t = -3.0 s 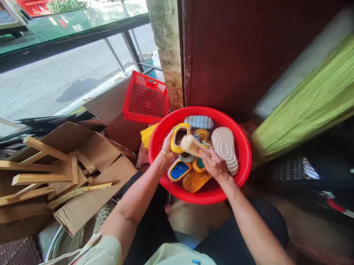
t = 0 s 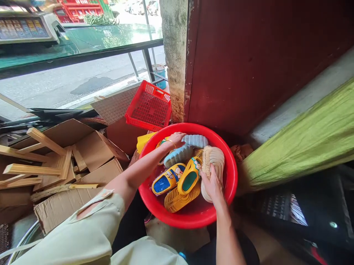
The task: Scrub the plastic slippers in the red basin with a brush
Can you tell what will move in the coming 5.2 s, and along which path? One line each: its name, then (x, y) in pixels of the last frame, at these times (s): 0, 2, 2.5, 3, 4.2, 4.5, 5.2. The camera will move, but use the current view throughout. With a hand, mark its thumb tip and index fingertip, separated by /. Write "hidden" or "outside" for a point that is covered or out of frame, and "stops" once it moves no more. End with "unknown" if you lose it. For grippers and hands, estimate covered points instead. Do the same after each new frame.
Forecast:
scrub brush with blue handle: (207, 163) (188, 165) (187, 170) (186, 175) (174, 188) (184, 184) (202, 178)
light blue cartoon slipper: hidden (173, 174) (174, 178) (175, 171) hidden hidden (178, 156)
right hand: (204, 173)/(211, 165) (188, 183)/(187, 171) unknown

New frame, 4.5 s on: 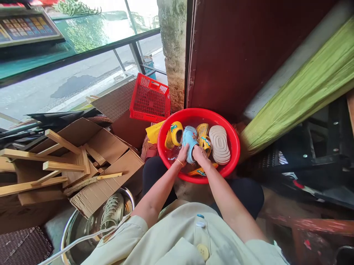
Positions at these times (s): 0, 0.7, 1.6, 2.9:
scrub brush with blue handle: (200, 153) (213, 146) (207, 139) (205, 136)
right hand: (195, 150)/(193, 150) (215, 155)/(214, 146) (201, 150)/(210, 142) (198, 142)/(205, 139)

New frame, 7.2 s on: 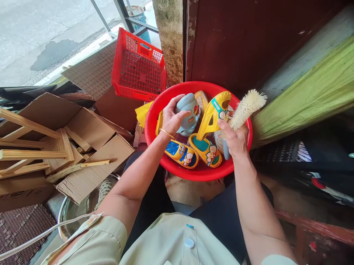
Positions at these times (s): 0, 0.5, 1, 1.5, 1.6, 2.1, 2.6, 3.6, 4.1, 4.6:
scrub brush with blue handle: (241, 115) (239, 116) (202, 129) (239, 140) (231, 141) (238, 133) (250, 120) (219, 136) (226, 132) (208, 129)
white clog: (220, 138) (220, 138) (220, 138) (223, 127) (222, 125) (222, 125) (220, 105) (198, 112) (189, 115) (191, 112)
light blue cartoon slipper: (188, 110) (187, 106) (179, 111) (171, 116) stops
yellow slide with green insole: (214, 114) (211, 119) (195, 147) (191, 150) stops
right hand: (219, 121)/(223, 112) (219, 120)/(221, 114) (194, 137)/(200, 135) (216, 133)/(229, 120) (213, 138)/(231, 125) (219, 134)/(237, 120) (228, 129)/(229, 114) (211, 139)/(217, 124) (221, 138)/(226, 123) (211, 137)/(210, 124)

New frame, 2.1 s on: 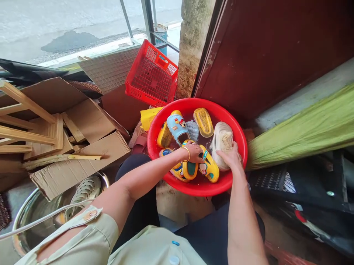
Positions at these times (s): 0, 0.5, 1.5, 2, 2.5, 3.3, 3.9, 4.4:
scrub brush with blue handle: (236, 155) (249, 146) (217, 154) (224, 152) (209, 145) (208, 149) hidden hidden
white clog: (223, 145) (229, 129) (209, 130) (199, 131) (202, 129) (205, 132) (211, 133) (203, 135)
yellow slide with green insole: (189, 163) (207, 159) stops
left hand: (205, 162)/(203, 155) (212, 141)/(209, 133) unknown
right hand: (217, 152)/(235, 142) (229, 150)/(231, 136) (209, 155)/(216, 142) (220, 156)/(225, 143) (211, 154)/(212, 141) (208, 152)/(207, 143) (203, 143)/(206, 136) (202, 144)/(202, 141)

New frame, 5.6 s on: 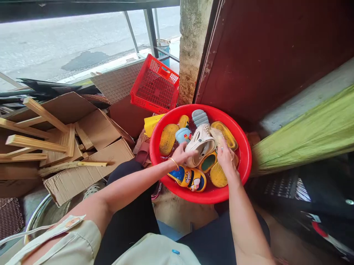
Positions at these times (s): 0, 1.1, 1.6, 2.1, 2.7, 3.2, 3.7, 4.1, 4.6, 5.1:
scrub brush with blue handle: (220, 144) (209, 150) (211, 145) (211, 141) (225, 145) (220, 144) (205, 151) (213, 142) (187, 156) (205, 143)
right hand: (220, 147)/(222, 136) (215, 160)/(213, 146) (217, 160)/(219, 146) (212, 158)/(216, 145) (223, 150)/(231, 141) (218, 154)/(223, 142) (205, 161)/(211, 147) (212, 149)/(216, 139) (191, 170)/(190, 154) (203, 153)/(204, 141)

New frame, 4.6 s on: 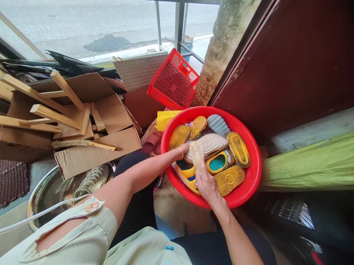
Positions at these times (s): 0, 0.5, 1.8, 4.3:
scrub brush with blue handle: (197, 158) (216, 148) (227, 146) (228, 145)
white clog: (205, 148) (204, 149) (212, 147) (211, 153)
yellow slide with blue insole: (187, 175) (187, 175) (187, 175) (209, 138)
right hand: (199, 173)/(201, 157) (213, 158)/(216, 147) (224, 154)/(229, 147) (224, 156)/(231, 145)

